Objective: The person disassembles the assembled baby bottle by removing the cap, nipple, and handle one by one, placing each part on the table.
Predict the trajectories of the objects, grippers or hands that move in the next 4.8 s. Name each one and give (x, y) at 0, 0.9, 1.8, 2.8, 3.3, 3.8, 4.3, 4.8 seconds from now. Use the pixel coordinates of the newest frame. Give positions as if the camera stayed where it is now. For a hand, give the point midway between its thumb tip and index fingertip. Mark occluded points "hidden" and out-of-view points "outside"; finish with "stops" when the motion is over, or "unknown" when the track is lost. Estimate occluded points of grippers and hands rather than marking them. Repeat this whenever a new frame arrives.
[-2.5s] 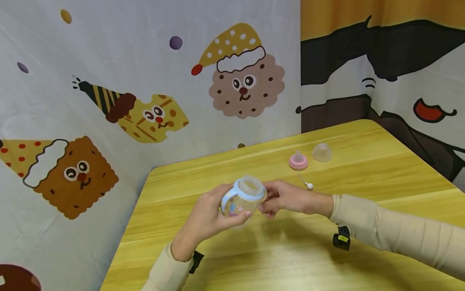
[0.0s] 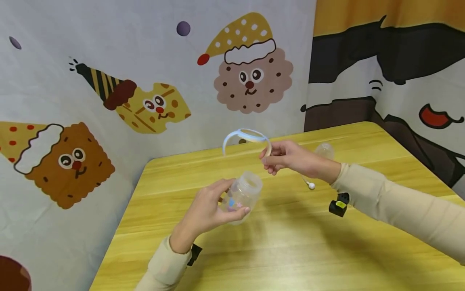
clear baby bottle body: (242, 196) (240, 196) (238, 194) (234, 196) (233, 197) (233, 196) (234, 195) (233, 192)
light blue bottle handle ring: (248, 139) (252, 142) (259, 151) (259, 159) (258, 160) stops
left hand: (246, 197) (242, 197) (240, 195) (237, 196) (235, 196) (236, 197) (236, 195) (236, 192)
right hand: (263, 160) (269, 159) (274, 164) (274, 169) (274, 170) (275, 170) (275, 169) (278, 164)

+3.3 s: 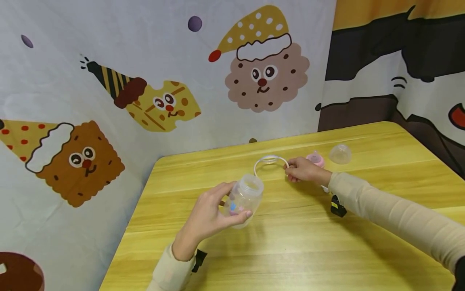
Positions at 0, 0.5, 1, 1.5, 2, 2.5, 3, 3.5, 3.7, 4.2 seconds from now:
clear baby bottle body: (245, 200) (246, 200) (246, 199) (245, 196) (247, 192) (243, 182) (235, 172) (231, 164) (231, 162) (233, 160)
left hand: (248, 200) (248, 200) (248, 198) (248, 196) (250, 195) (248, 182) (240, 172) (235, 162) (235, 161) (236, 158)
right hand: (287, 171) (287, 172) (288, 171) (291, 166) (291, 173) (298, 176) (299, 179) (299, 181) (299, 181) (303, 183)

